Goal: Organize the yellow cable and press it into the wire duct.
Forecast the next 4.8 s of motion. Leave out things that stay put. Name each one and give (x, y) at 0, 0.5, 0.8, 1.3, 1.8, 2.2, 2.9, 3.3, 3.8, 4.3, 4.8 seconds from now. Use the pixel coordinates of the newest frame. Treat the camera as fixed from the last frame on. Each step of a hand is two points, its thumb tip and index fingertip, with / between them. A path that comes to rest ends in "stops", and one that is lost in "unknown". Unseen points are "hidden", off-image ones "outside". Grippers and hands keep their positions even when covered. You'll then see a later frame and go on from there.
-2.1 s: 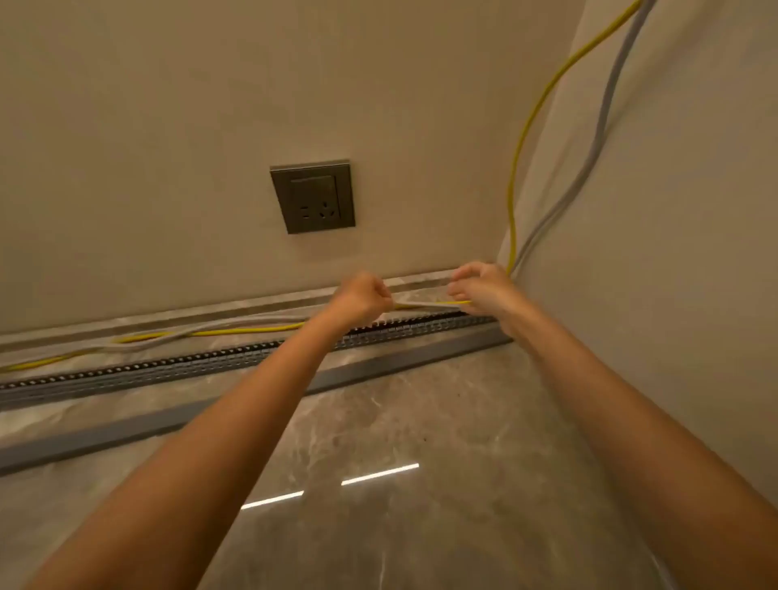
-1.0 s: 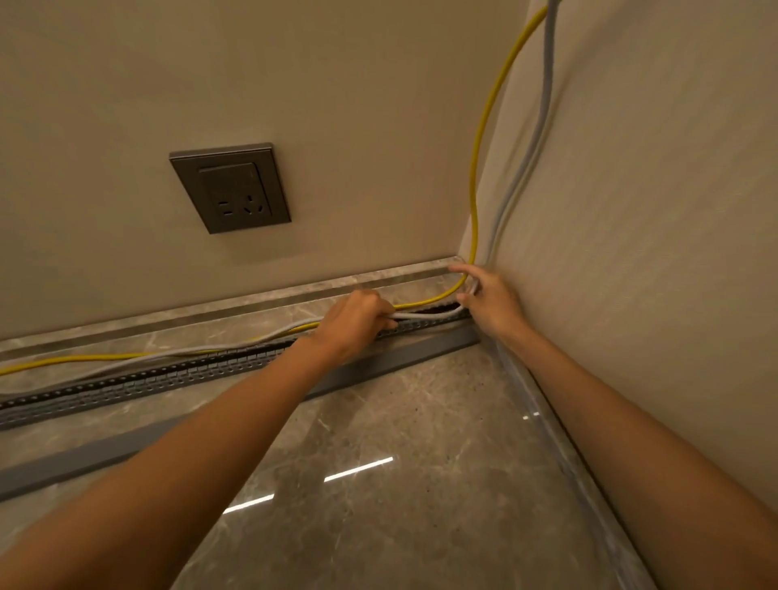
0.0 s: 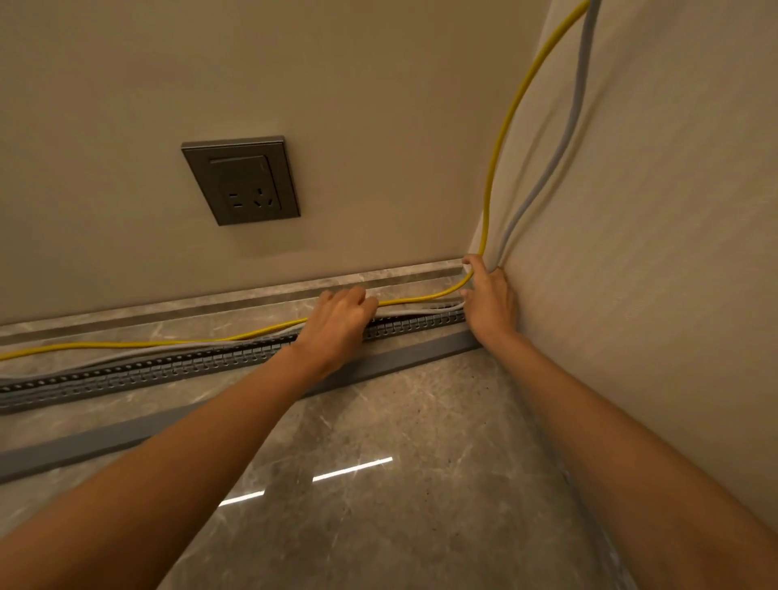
yellow cable: (413, 299) (418, 303) (408, 303) (418, 307) (424, 314) (421, 313) (422, 315) (407, 317) (320, 323) (317, 317) (328, 315)
gray cable: (428, 311) (424, 311) (517, 238) (525, 235) (529, 231) (539, 237) (533, 232) (525, 228) (539, 220) (527, 220) (527, 212)
left hand: (347, 343)/(352, 329) (366, 329)/(372, 315) (357, 332)/(364, 320) (386, 310)/(378, 276) (377, 340)/(379, 326) (387, 321)/(389, 308) (336, 372)/(362, 351) (363, 326)/(377, 301) (288, 335)/(284, 323) (285, 324)/(276, 322) (285, 318)/(294, 311)
right hand: (471, 286)/(465, 256) (474, 299)/(466, 274) (468, 299)/(460, 285) (473, 287)/(462, 261) (465, 294)/(465, 257) (470, 297)/(476, 259) (465, 299)/(462, 268) (468, 309)/(464, 281) (349, 329)/(340, 311) (348, 318)/(340, 307) (353, 311)/(352, 308)

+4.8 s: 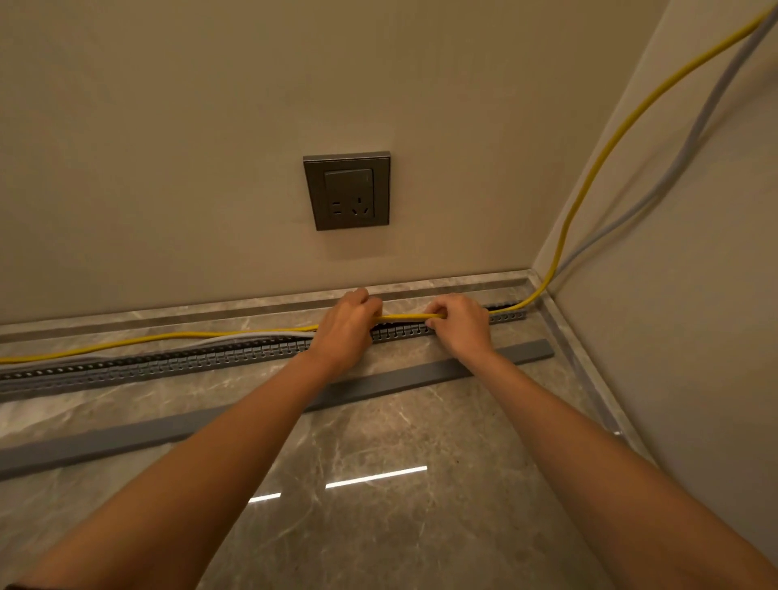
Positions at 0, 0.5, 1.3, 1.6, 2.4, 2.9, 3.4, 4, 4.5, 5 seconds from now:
yellow cable: (404, 317) (411, 321) (422, 325) (422, 326) (323, 329) (316, 333) (308, 335) (311, 338) (318, 340) (336, 337)
gray cable: (611, 226) (605, 227) (609, 224) (609, 223) (609, 226) (587, 232) (585, 235) (590, 232) (598, 229) (603, 230)
left hand: (366, 318)/(372, 312) (387, 321)/(381, 317) (389, 350)/(388, 351) (380, 336)/(392, 325) (302, 336)/(291, 331) (295, 338)/(282, 338) (279, 332)/(278, 327) (269, 334)/(274, 329) (273, 351)/(280, 344) (279, 347)/(290, 337)
right hand: (427, 315)/(425, 312) (435, 320)/(429, 318) (448, 322)/(440, 318) (450, 321)/(445, 324) (339, 337)/(335, 320) (322, 335)/(326, 332) (321, 336)/(327, 331) (335, 338)/(331, 333) (337, 367)/(336, 334) (368, 361)/(373, 330)

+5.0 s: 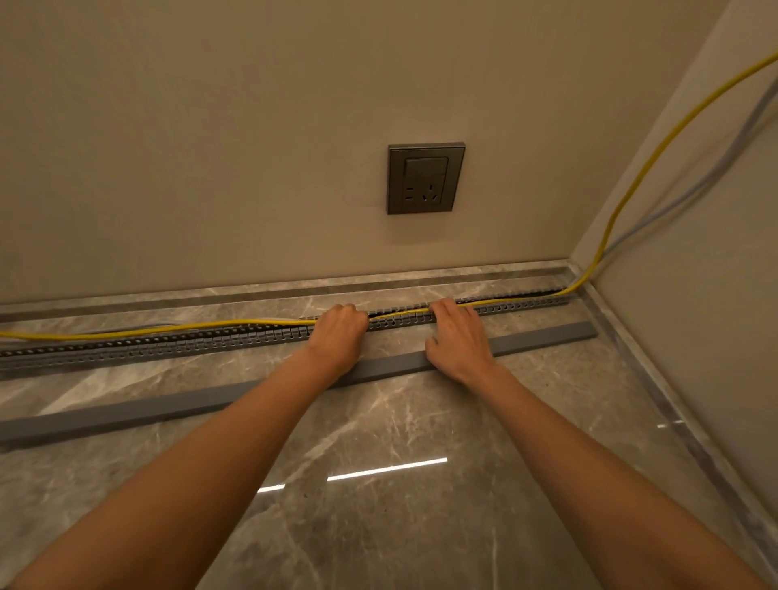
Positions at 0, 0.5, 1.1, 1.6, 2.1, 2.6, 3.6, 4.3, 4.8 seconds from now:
yellow cable: (399, 314) (371, 318) (290, 320) (288, 320) (296, 319) (304, 326) (258, 326) (210, 329) (207, 333)
gray cable: (659, 214) (659, 213) outside outside outside outside outside outside outside
left hand: (348, 322)/(354, 314) (316, 307)/(332, 296) (270, 325)/(264, 323) (267, 319)/(259, 322) (266, 318)/(276, 313) (259, 357)/(273, 342) (224, 312)/(227, 309) (192, 332)/(173, 326) (193, 330)/(160, 333)
right hand: (430, 335)/(432, 308) (412, 323)/(415, 311) (305, 329)/(304, 313) (305, 326)/(303, 316) (313, 328)/(312, 314) (332, 334)/(318, 319) (282, 326)/(282, 317) (231, 334)/(231, 326) (236, 334)/(234, 332)

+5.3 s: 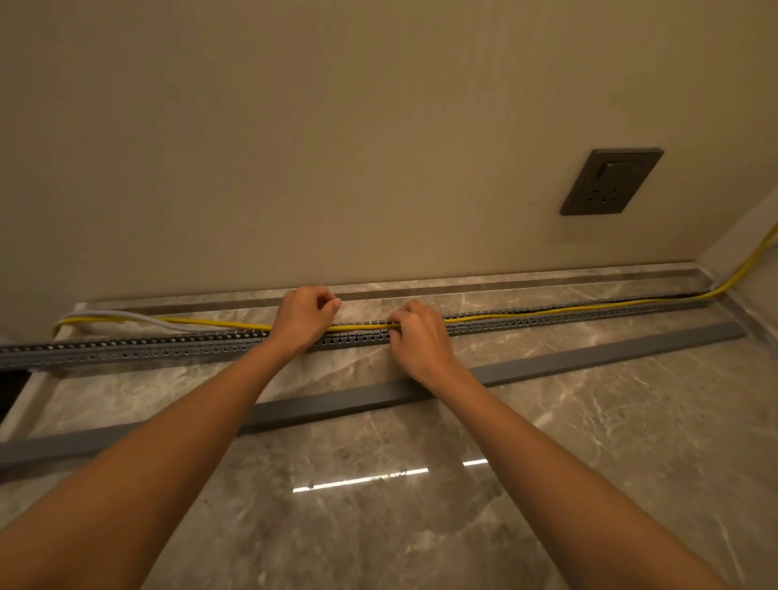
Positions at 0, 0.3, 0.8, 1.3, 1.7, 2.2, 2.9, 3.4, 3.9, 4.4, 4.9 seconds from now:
yellow cable: (365, 327) (411, 325) (334, 330) (335, 328) (414, 325) (402, 322) (271, 324) (278, 327) (272, 328) (289, 328) (304, 329)
gray cable: (146, 317) (139, 318) (132, 320) (144, 322) (139, 322) (135, 322) (170, 336) (144, 338) (13, 334) (61, 325) (36, 324)
left hand: (337, 295)/(337, 304) (314, 330)/(295, 338) (277, 326)/(268, 324) (270, 321)/(282, 322) (290, 321)/(283, 326) (268, 318)/(271, 325) (182, 323)/(146, 337) (163, 326)/(146, 327) (158, 326)/(163, 326) (65, 298)/(59, 327) (62, 297)/(60, 328)
right hand: (396, 326)/(391, 319) (329, 340)/(319, 312) (323, 332)/(316, 317) (339, 331)/(326, 325) (328, 341)/(329, 325) (322, 341)/(318, 314) (210, 338)/(214, 321) (211, 337)/(218, 338) (215, 335)/(222, 331) (78, 330)/(102, 317) (75, 334)/(92, 316)

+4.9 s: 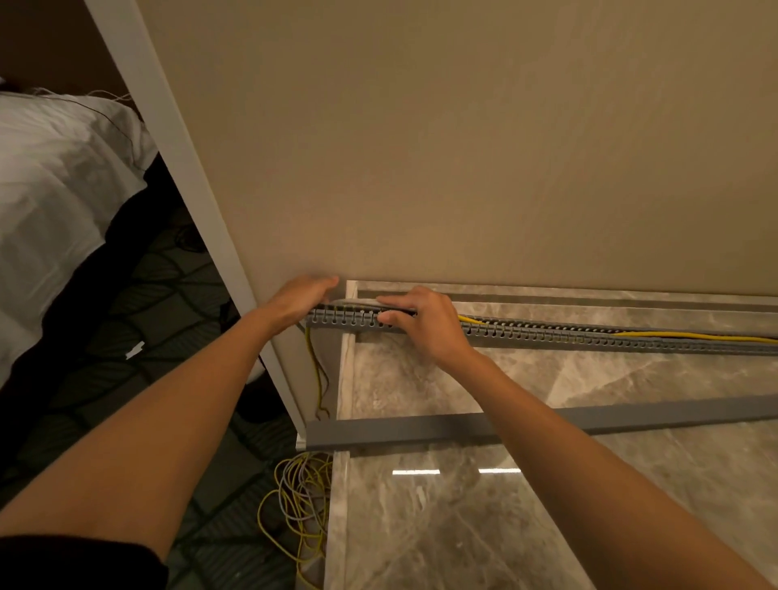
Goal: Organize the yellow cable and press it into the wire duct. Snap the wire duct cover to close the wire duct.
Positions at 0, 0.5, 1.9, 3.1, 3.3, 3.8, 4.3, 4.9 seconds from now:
yellow cable: (469, 321) (471, 318) (379, 304) (440, 309) outside stops
gray cable: (356, 302) (367, 299) outside stops
long gray duct cover: (583, 420) (583, 420) (583, 420) (583, 420) (583, 420) (580, 413) (713, 381) (647, 378)
left hand: (337, 273)/(335, 304) (344, 294)/(317, 296) (362, 305)/(356, 292) (422, 300)/(425, 295) (549, 352)/(525, 352) (755, 438)/(721, 402) (764, 392)/(741, 380) outside
right hand: (377, 315)/(378, 297) (381, 309)/(380, 292) (400, 310)/(398, 309) (507, 338)/(490, 316) (601, 376)/(584, 363) outside/(735, 397) outside outside

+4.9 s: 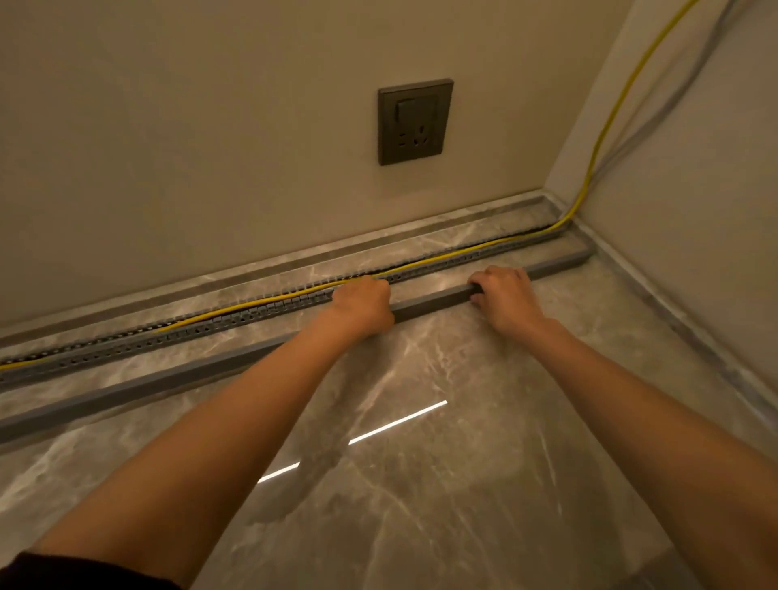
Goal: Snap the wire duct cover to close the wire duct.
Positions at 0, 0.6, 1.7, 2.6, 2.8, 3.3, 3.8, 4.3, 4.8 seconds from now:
gray slotted wire duct: (261, 311) (261, 311) (261, 311) (322, 319) (334, 299) (337, 301) (339, 302) (344, 301) (344, 298)
long gray duct cover: (267, 350) (405, 308) (413, 278) (431, 271) (432, 275) (435, 282) (438, 279) (443, 279) (449, 273)
left hand: (381, 308)/(375, 299) (501, 273)/(496, 270) (497, 259)/(475, 252) (516, 253)/(501, 243) (517, 255)/(508, 238) (532, 256)/(518, 242) (531, 256)/(520, 244) (535, 259)/(528, 243) (546, 244)/(541, 234)
right hand: (473, 295)/(472, 283) (550, 269)/(550, 244) (555, 244)/(550, 226) (569, 243)/(567, 225) (571, 250)/(567, 224) (568, 257)/(563, 245) (567, 256)/(561, 241) (555, 257)/(548, 239) (565, 256)/(551, 239)

